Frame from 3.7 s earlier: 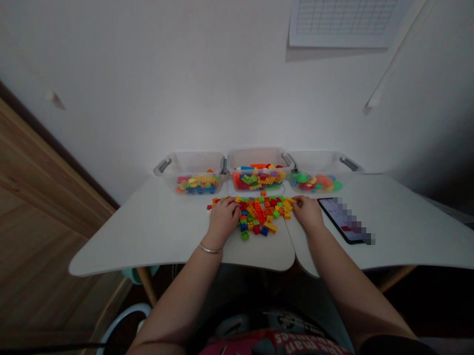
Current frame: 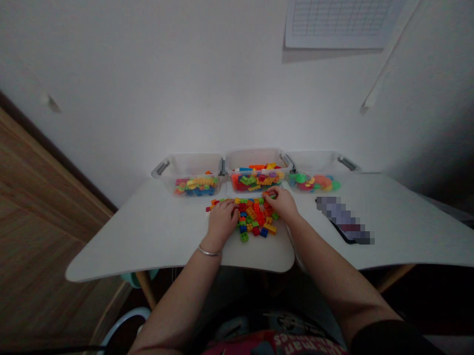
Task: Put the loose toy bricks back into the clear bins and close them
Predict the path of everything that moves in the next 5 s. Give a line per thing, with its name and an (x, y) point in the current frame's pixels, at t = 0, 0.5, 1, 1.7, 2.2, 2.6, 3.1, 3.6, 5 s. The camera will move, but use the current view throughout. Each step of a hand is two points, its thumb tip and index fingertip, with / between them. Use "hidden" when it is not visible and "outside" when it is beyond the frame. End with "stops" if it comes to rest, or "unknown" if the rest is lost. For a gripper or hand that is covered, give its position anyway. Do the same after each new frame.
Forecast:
orange toy brick: (265, 194) (287, 173) (275, 155) hidden hidden hidden hidden hidden hidden
yellow toy brick: (286, 208) (286, 208) (286, 208) (286, 208) (286, 208) (290, 207) (288, 207) (295, 204) hidden
left hand: (236, 210)/(239, 209) (237, 210)/(239, 209) (236, 210)/(238, 208) (236, 209)/(238, 209) (236, 209)/(239, 207) (229, 206)/(231, 200) (228, 207)/(228, 198) (229, 207)/(229, 198) (224, 205)/(222, 196)
right hand: (265, 195)/(266, 194) (285, 177)/(287, 169) (275, 156)/(275, 153) (282, 169)/(281, 158) (295, 214)/(286, 206) (295, 214)/(291, 206) (291, 211)/(291, 208) (294, 209)/(296, 205) (281, 169)/(279, 161)

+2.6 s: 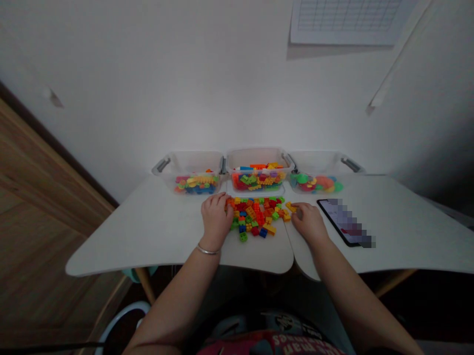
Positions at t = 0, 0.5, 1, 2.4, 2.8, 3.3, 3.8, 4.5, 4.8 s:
small yellow toy brick: (287, 216) (287, 216) (287, 216) (287, 216) (287, 216) (289, 215) (292, 213) (297, 169) (271, 155)
left hand: (229, 205)/(231, 199) (228, 206)/(227, 198) (229, 207)/(228, 197) (224, 204)/(222, 195) (234, 207)/(237, 198) (237, 210)/(241, 207) stops
right hand: (295, 214)/(291, 206) (291, 211)/(291, 208) (295, 210)/(297, 206) (282, 169)/(281, 161) (285, 216)/(288, 206) (285, 216)/(284, 212) (292, 216)/(290, 211) (295, 171)/(301, 168) (270, 157)/(270, 154)

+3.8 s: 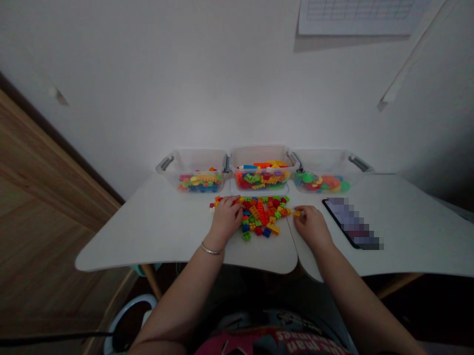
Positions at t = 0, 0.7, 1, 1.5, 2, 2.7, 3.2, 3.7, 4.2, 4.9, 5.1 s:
small yellow toy brick: (297, 213) (304, 168) (275, 154) hidden hidden hidden hidden hidden hidden hidden hidden
green toy brick: (286, 199) (286, 199) (286, 199) (286, 199) (286, 199) (294, 205) (296, 208) (303, 166) (278, 164) hidden hidden
right hand: (297, 216)/(295, 211) (301, 171)/(308, 167) (275, 155)/(275, 152) (276, 152)/(274, 151) (292, 205)/(282, 200) (296, 209)/(290, 198) (297, 210)/(293, 204) (301, 169)/(303, 165) (282, 161)/(278, 159) (301, 190)/(297, 186) (294, 207)/(285, 202)

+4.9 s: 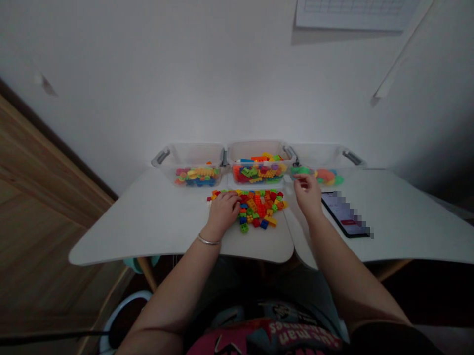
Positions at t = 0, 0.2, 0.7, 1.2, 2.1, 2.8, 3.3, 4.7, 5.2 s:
red toy brick: (280, 195) (280, 195) (280, 195) (288, 196) (295, 158) hidden hidden hidden hidden
small yellow toy brick: (284, 205) (284, 205) (284, 205) (284, 205) (284, 205) (284, 205) (284, 205) (292, 162) (263, 150)
right hand: (296, 182)/(293, 178) (290, 199)/(282, 194) (291, 200)/(283, 191) (289, 200)/(285, 195) (293, 161)/(297, 156) (284, 157)/(283, 154) (291, 189)/(289, 181) (290, 167)/(294, 160) (261, 152)/(264, 149)

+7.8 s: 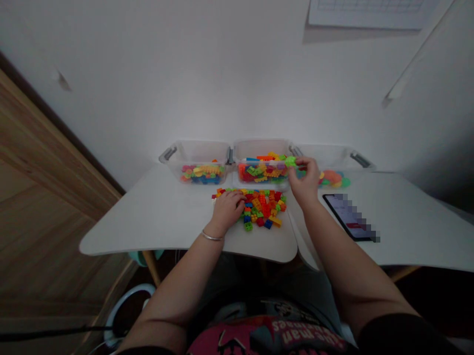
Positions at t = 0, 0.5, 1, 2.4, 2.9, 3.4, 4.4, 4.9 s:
lime green toy brick: (290, 161) (269, 150) stops
red toy brick: (278, 196) (278, 196) (278, 196) (284, 196) (283, 178) (266, 155) hidden hidden
small green toy brick: hidden hidden (278, 208) (278, 208) (278, 208) (278, 208) (288, 203) (292, 204)
right hand: (291, 168)/(296, 164) (272, 151)/(273, 152) (272, 155)/(274, 146) (282, 197)/(283, 194) (284, 184)/(285, 178) (268, 157)/(270, 155) (290, 205)/(288, 198) (290, 206)/(288, 203)

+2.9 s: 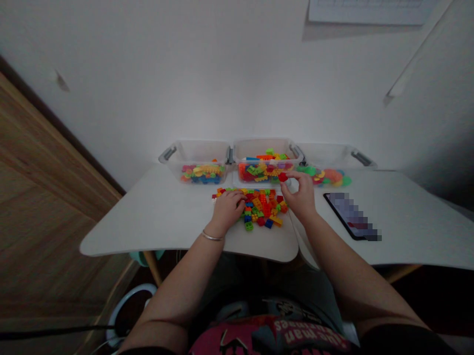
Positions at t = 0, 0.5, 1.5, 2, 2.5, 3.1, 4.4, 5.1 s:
red toy brick: (283, 177) (266, 155) hidden hidden hidden hidden hidden hidden
small green toy brick: (278, 207) (278, 207) (289, 202) (292, 203) (298, 202) (298, 157) hidden hidden
right hand: (284, 183)/(285, 177) (268, 156)/(270, 154) (291, 204)/(289, 198) (291, 205)/(288, 202) (292, 204)/(295, 197) (294, 157)/(302, 158) (281, 196)/(279, 193) (282, 197)/(278, 196)

